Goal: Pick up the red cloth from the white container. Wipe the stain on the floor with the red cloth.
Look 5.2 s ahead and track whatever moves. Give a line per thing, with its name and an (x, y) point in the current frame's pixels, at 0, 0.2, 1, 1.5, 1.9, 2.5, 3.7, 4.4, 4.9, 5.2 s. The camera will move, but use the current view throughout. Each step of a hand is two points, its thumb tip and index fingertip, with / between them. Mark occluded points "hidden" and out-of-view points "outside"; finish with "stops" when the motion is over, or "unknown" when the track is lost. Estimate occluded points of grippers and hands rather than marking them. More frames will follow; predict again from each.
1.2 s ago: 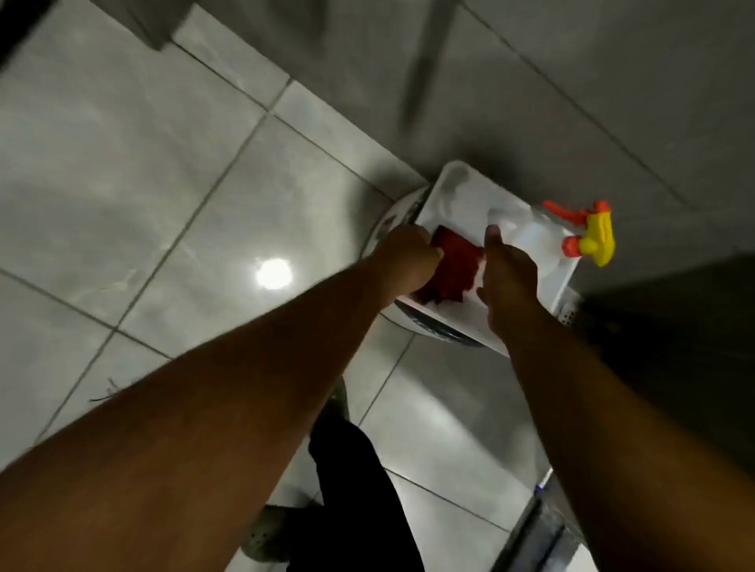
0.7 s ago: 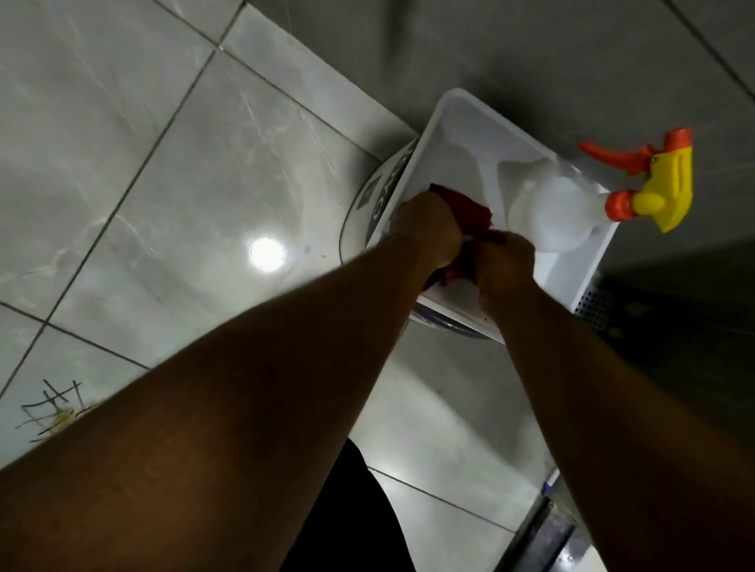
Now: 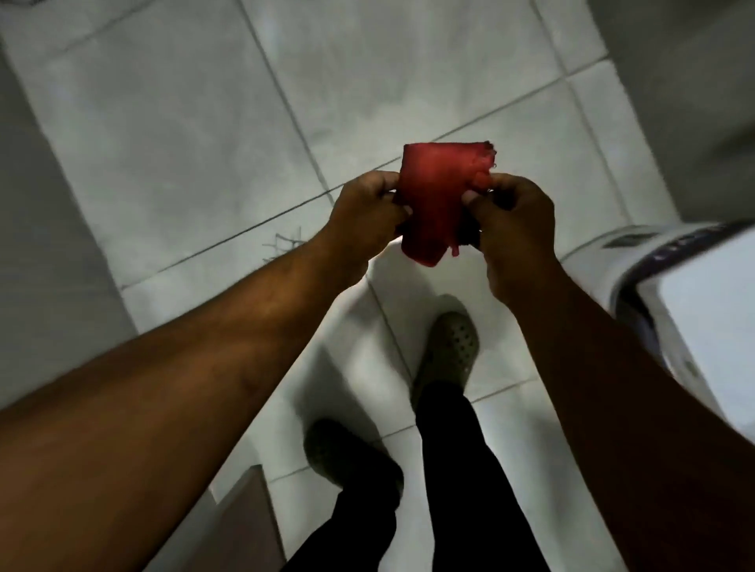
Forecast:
red cloth: (439, 196) (314, 230) (316, 266) (282, 267) (325, 224) (285, 239) (315, 225) (341, 255) (284, 277) (344, 236)
left hand: (399, 220)/(423, 198) (286, 258)/(295, 237) (244, 319)/(217, 305) (228, 320)/(193, 316) (228, 323)/(193, 316) (227, 323)/(192, 316) (228, 323)/(193, 315) (221, 324)/(189, 315) (211, 324)/(176, 314) (223, 323)/(190, 315)
right hand: (464, 195)/(471, 181) (338, 225)/(334, 211) (309, 279)/(323, 252) (273, 309)/(278, 268) (296, 241)/(324, 211) (282, 276)/(288, 236) (280, 242)/(314, 215) (305, 268)/(344, 244) (293, 322)/(286, 280) (308, 242)/(348, 222)

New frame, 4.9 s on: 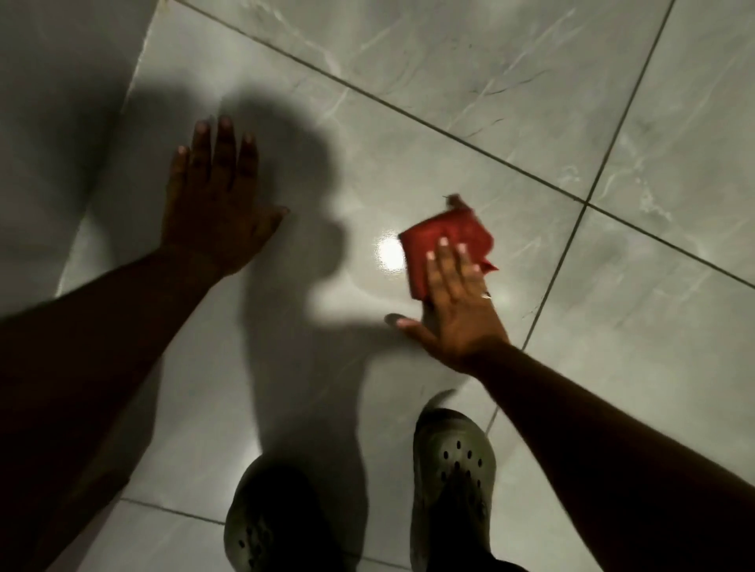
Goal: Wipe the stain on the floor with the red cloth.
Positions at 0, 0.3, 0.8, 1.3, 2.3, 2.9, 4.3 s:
red cloth: (446, 250) (574, 283) (399, 153) (577, 271) (539, 216) (575, 194) (631, 388)
left hand: (283, 207)/(244, 134) (295, 220)/(255, 157) (293, 217)/(248, 154) (301, 218)/(252, 151) (295, 228)/(248, 164) (296, 227)/(250, 160) (599, 384)/(574, 361)
right hand: (398, 319)/(435, 254) (518, 240)/(586, 269) (338, 210)/(380, 152) (502, 209)/(557, 246) (469, 154)/(508, 194) (521, 227)/(566, 191) (656, 416)/(664, 433)

